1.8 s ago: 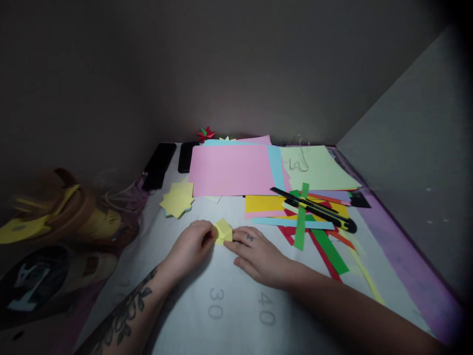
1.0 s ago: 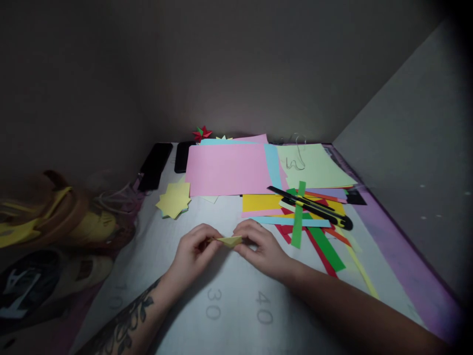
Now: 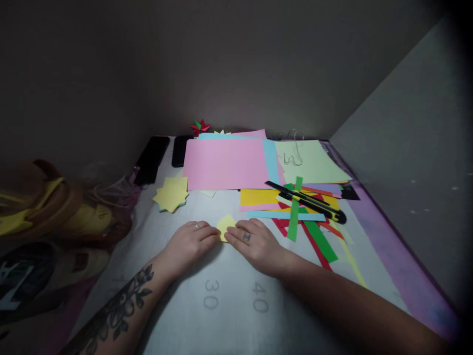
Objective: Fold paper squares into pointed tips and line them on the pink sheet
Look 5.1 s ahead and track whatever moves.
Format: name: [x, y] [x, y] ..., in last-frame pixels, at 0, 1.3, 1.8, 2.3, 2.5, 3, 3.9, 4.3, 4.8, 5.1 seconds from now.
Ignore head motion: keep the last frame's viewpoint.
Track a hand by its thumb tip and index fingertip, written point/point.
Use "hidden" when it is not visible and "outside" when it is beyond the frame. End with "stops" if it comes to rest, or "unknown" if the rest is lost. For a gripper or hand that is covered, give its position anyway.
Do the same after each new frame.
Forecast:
left hand: [216, 242]/[222, 238] [223, 254]/[228, 247] [224, 251]/[230, 241] [224, 254]/[229, 242] [224, 255]/[229, 242] [224, 253]/[227, 241] [218, 250]/[223, 249] [212, 235]/[220, 231] [203, 231]/[208, 219] [205, 226]/[209, 215]
right hand: [236, 240]/[222, 238] [233, 230]/[232, 235] [234, 224]/[233, 229] [234, 223]/[234, 227] [235, 223]/[235, 227] [234, 223]/[234, 227] [245, 241]/[228, 237] [234, 236]/[221, 229] [242, 240]/[224, 244] [244, 239]/[225, 243]

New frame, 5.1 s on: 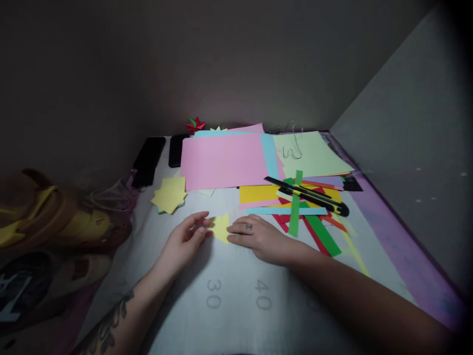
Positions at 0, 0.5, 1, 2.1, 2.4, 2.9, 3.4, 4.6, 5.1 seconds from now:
left hand: [205, 226]/[208, 215] [203, 230]/[204, 221] [210, 235]/[217, 233] [215, 225]/[214, 231] [215, 226]/[214, 231] [212, 225]/[210, 227] [203, 219]/[204, 221] [207, 229]/[210, 226] [206, 224]/[206, 221]
right hand: [244, 238]/[226, 242] [245, 239]/[226, 242] [243, 238]/[222, 241] [240, 240]/[223, 245] [240, 240]/[223, 247] [243, 242]/[224, 248] [236, 250]/[227, 255] [228, 277]/[212, 240] [228, 275]/[213, 243]

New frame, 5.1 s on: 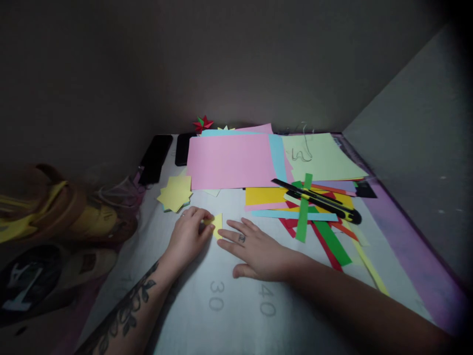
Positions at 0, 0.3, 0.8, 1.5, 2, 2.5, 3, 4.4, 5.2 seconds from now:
folded yellow paper square: [217, 226] [216, 226] [219, 218] [228, 242] [229, 248] [229, 236] [226, 233] [224, 237] [226, 237]
left hand: [211, 224]/[211, 221] [207, 220]/[212, 218] [211, 223]/[211, 227] [218, 242]/[226, 245] [217, 245]/[227, 249] [226, 238]/[220, 239] [229, 239]/[221, 239] [232, 239]/[230, 241] [228, 238]/[229, 239]
right hand: [232, 277]/[217, 243] [232, 277]/[217, 243] [239, 236]/[235, 225] [242, 238]/[240, 237] [245, 245]/[242, 248] [239, 237]/[241, 240] [239, 235]/[239, 239] [238, 237]/[239, 242] [241, 239]/[243, 243]

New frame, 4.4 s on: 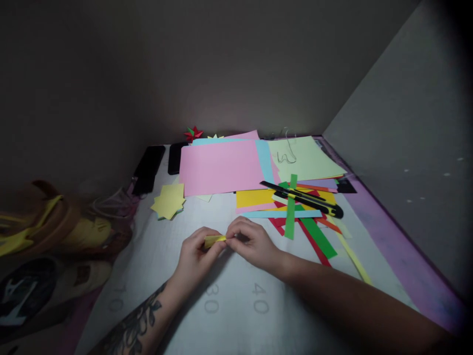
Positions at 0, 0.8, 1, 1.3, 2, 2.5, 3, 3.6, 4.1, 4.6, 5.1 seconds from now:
folded yellow paper square: [216, 240] [218, 240] [218, 239] [219, 240] [217, 240] [222, 253] [226, 253] [228, 254] [217, 237] [218, 238] [218, 241]
left hand: [223, 242]/[222, 243] [219, 241]/[220, 242] [218, 240]/[219, 241] [219, 241]/[220, 242] [214, 242]/[217, 243] [214, 257]/[224, 251] [216, 258]/[229, 252] [217, 262]/[228, 256] [208, 238]/[212, 235] [218, 242]/[216, 242] [218, 245]/[219, 245]
right hand: [229, 239]/[229, 244] [231, 241]/[233, 244] [234, 237]/[234, 242] [234, 236]/[234, 242] [232, 236]/[234, 232] [228, 249]/[227, 238] [235, 246]/[234, 233] [235, 240]/[233, 229] [232, 237]/[234, 228] [229, 236]/[229, 238] [230, 238]/[229, 239]

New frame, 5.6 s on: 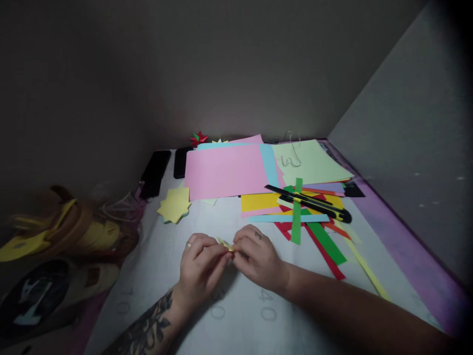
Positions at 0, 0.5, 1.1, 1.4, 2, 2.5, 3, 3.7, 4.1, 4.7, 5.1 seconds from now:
left hand: [224, 253]/[228, 252] [227, 254]/[229, 259] [225, 250]/[225, 254] [226, 250]/[226, 257] [226, 249]/[229, 252] [226, 253]/[227, 254] [224, 251]/[223, 254] [225, 247]/[227, 248] [221, 247]/[225, 242] [222, 245]/[218, 238] [225, 245]/[225, 242]
right hand: [236, 250]/[234, 256] [237, 252]/[234, 259] [237, 251]/[234, 258] [237, 251]/[234, 259] [237, 250]/[236, 257] [236, 248]/[235, 253] [234, 250]/[233, 253] [236, 241]/[237, 245] [233, 242]/[235, 245] [233, 242]/[234, 240] [234, 241]/[236, 234]

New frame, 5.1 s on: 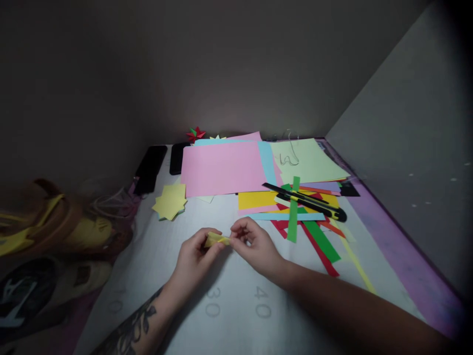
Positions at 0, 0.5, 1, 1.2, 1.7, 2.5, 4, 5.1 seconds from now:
folded yellow paper square: [218, 240] [212, 240] [212, 245] [213, 246] [224, 266] [227, 270] [216, 245] [222, 244]
left hand: [222, 243]/[221, 241] [216, 240]/[213, 241] [216, 245]/[213, 247] [214, 248]/[213, 248] [217, 268]/[226, 270] [222, 272]/[228, 275] [222, 246]/[217, 246] [222, 247]/[216, 229]
right hand: [231, 240]/[232, 232] [234, 240]/[234, 236] [234, 242]/[233, 246] [231, 245]/[231, 245] [228, 252]/[228, 247] [234, 255]/[232, 251] [236, 247]/[238, 254] [222, 253]/[229, 244]

